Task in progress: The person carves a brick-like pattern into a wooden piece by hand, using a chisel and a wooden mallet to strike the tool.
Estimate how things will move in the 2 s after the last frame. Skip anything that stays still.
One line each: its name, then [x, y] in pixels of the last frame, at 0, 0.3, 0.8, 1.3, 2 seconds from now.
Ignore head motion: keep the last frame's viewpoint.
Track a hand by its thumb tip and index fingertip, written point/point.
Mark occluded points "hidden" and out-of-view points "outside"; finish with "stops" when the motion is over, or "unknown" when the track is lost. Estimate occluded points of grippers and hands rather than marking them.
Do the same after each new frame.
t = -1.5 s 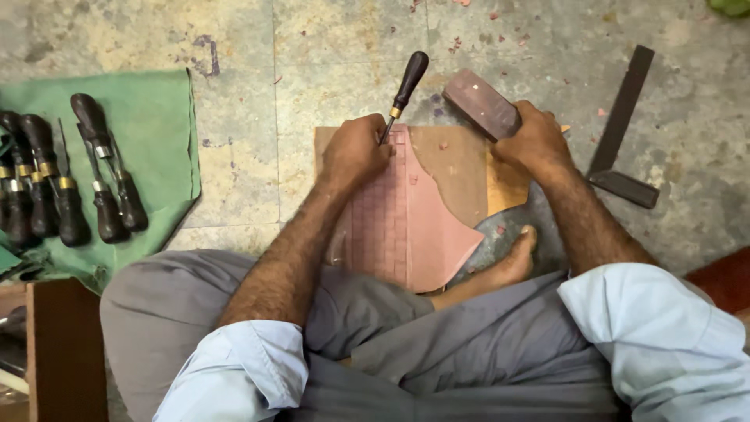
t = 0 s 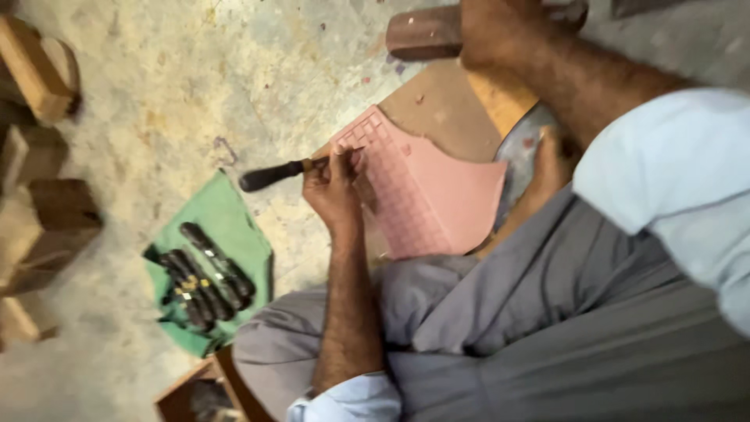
dark-handled chisel: [298, 168] [286, 174] [290, 166] [321, 155] [285, 161]
wooden mallet: hidden [439, 23] [343, 42] [315, 96] [313, 54]
left hand: [337, 151]/[337, 151] [325, 153]/[321, 162] [324, 152]/[321, 153] [335, 149]/[327, 149] [320, 150]/[318, 150]

